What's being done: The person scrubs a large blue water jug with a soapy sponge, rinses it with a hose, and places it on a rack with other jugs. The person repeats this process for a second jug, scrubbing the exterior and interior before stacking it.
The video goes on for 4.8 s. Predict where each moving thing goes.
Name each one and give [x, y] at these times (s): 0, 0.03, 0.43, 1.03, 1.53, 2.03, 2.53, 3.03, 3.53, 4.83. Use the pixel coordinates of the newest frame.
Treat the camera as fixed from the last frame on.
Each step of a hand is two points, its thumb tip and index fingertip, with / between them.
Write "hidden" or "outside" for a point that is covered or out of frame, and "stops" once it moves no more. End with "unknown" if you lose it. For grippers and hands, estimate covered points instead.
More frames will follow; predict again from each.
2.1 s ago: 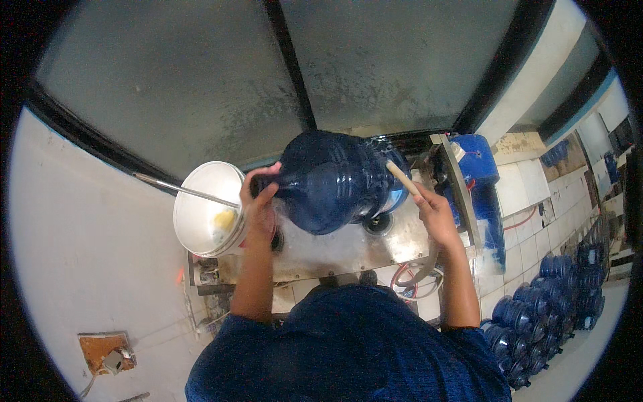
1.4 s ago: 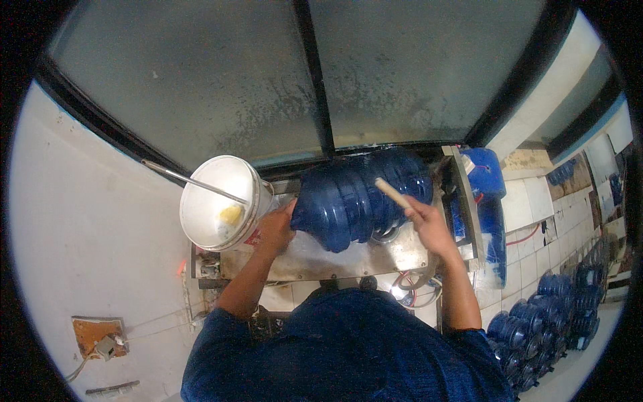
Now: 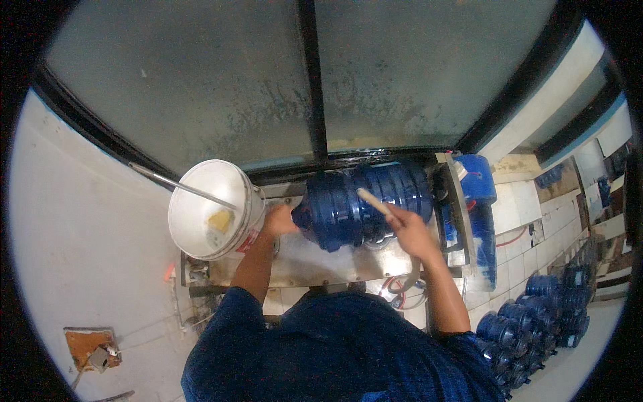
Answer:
large blue water jug: [364, 204] [366, 204] [371, 201] [370, 202] [365, 205] [365, 200] [366, 205] [369, 197] [376, 194] [384, 198]
beige water hose: [404, 229] [401, 230] [384, 237] [456, 204] [452, 204] [390, 218] [397, 224] [441, 231] [373, 236] [472, 248]
left hand: [295, 227]/[296, 213] [295, 223]/[296, 208] [337, 185]/[328, 170] [316, 232]/[307, 201] [303, 225]/[300, 196] [327, 181]/[318, 168] [311, 231]/[310, 218] [308, 231]/[301, 202] [331, 186]/[320, 169] [378, 214]/[366, 187]
right hand: [388, 217]/[387, 205] [380, 218]/[380, 207] [369, 222]/[369, 209] [444, 187]/[441, 180] [440, 190]/[437, 182] [369, 208]/[366, 197] [375, 212]/[374, 200] [425, 218]/[422, 206] [353, 227]/[353, 213] [458, 243]/[450, 220]

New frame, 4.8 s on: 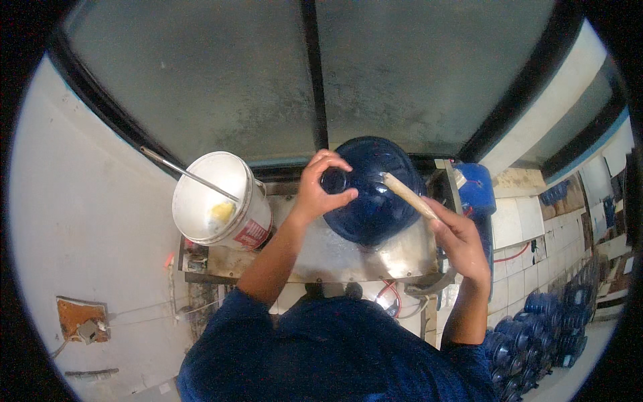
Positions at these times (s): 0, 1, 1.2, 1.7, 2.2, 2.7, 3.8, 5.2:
large blue water jug: [372, 191] [341, 176] stops
beige water hose: [446, 229] [395, 260] [387, 270] [401, 271] [367, 279] [380, 275] [406, 256] [433, 245]
left hand: [355, 193]/[345, 167] [328, 228]/[329, 227] [329, 230]/[335, 233] [378, 251]/[388, 261] [382, 281]/[371, 295] [405, 267]/[393, 288] [435, 244]/[429, 265] [385, 213]/[387, 216]
right hand: [430, 222]/[425, 201] [387, 256]/[381, 243] [375, 269]/[371, 258] [394, 270]/[392, 261] [407, 209]/[402, 206] [419, 189]/[420, 178] [432, 193]/[426, 187] [436, 182]/[435, 182]

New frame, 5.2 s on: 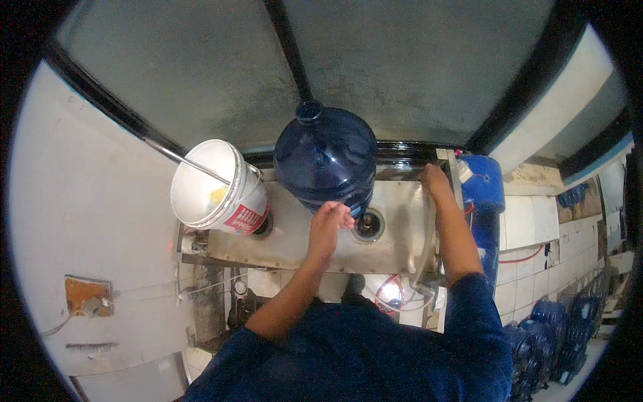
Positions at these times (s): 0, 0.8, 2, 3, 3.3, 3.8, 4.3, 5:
large blue water jug: [325, 161] [333, 161] [414, 389] [464, 277] [471, 265] [466, 265] [471, 265] [471, 267]
beige water hose: [427, 241] [417, 230] stops
left hand: [342, 207]/[347, 210] [333, 116]/[328, 107] [475, 363]/[470, 358] [539, 221]/[527, 200] [516, 177]/[497, 156] [520, 183]/[522, 156] [535, 249]/[537, 239] [518, 250]/[525, 237]
right hand: [425, 174]/[425, 173] [390, 269]/[398, 258] outside [475, 328]/[465, 325] [502, 307]/[494, 312] [518, 297]/[510, 295] [483, 308]/[474, 308] [500, 313]/[493, 314]

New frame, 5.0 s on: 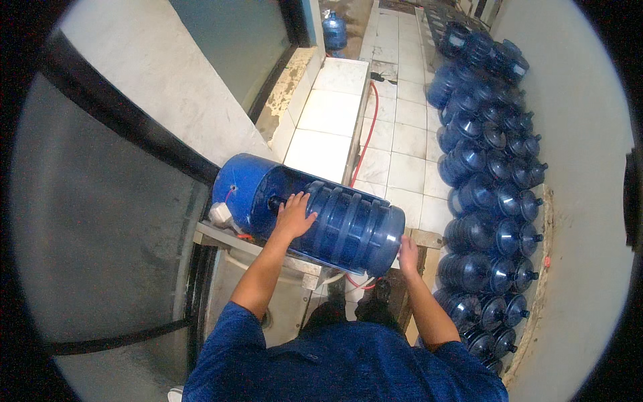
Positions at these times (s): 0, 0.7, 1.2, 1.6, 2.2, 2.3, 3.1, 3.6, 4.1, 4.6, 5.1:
left hand: [315, 214]/[306, 193] [314, 212]/[309, 193] [302, 236]/[289, 234] [314, 217]/[311, 194] [314, 206]/[312, 185] [317, 198]/[313, 181] [302, 243]/[295, 234] [319, 201]/[311, 181] [318, 211]/[311, 187] [317, 203]/[311, 190] [257, 199]/[247, 193]
right hand: [398, 237]/[400, 237] [386, 216]/[402, 210] [366, 274]/[395, 258] [407, 218]/[391, 218] [391, 243]/[406, 234] [388, 224]/[408, 215] [375, 272]/[406, 255] [412, 205]/[402, 207] [392, 235]/[408, 227] [386, 223]/[412, 214] [383, 243]/[411, 229]

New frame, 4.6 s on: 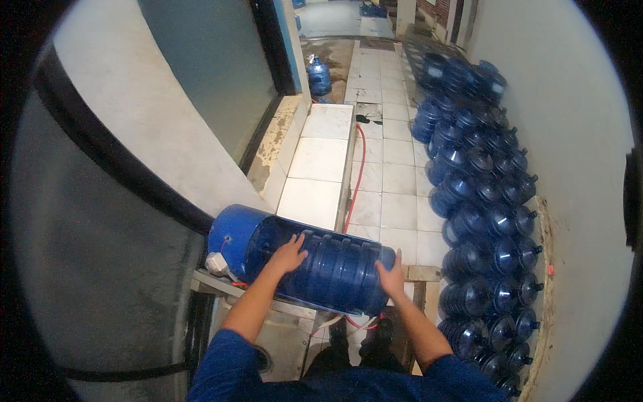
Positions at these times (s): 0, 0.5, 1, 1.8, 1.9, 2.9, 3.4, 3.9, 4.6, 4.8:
large blue water jug: [337, 270] [338, 267] [334, 272] [363, 274] [370, 275] [546, 297] [535, 326] outside outside outside
left hand: [306, 251]/[300, 239] [247, 250]/[238, 245] [227, 247]/[203, 254] [339, 243]/[308, 245] [348, 246]/[317, 248] [471, 284]/[480, 283] [455, 315]/[470, 300] outside outside outside
right hand: [376, 265]/[401, 253] [374, 285]/[401, 267] [377, 248]/[387, 253] [403, 288]/[390, 288] [411, 290]/[399, 289] [576, 315]/[580, 293] [572, 336]/[578, 299] outside outside outside

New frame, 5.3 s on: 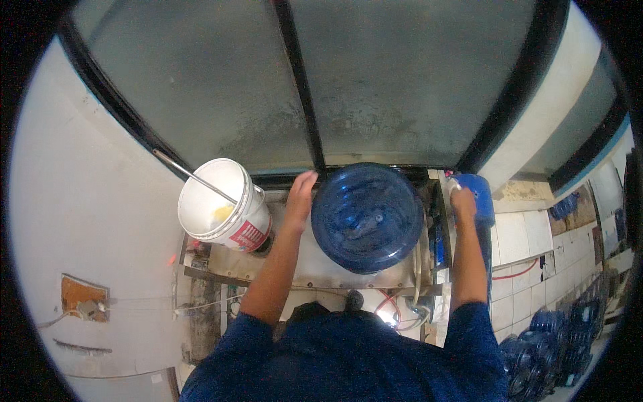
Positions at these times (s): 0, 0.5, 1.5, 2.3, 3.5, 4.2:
large blue water jug: [367, 217] [374, 213] [382, 228] [370, 226] [338, 237] [352, 248]
beige water hose: [418, 266] [418, 266] [418, 266] [418, 270] [401, 288] [421, 329]
left hand: [315, 179]/[317, 176] [395, 163]/[375, 156] [431, 219]/[412, 180] [363, 236]/[350, 199] [358, 247]/[349, 200] [325, 259]/[307, 227]
right hand: [456, 195]/[458, 197] [452, 233]/[451, 230] [454, 213]/[454, 212] [411, 226]/[414, 220] [358, 311]/[372, 293] [404, 359]/[407, 340]

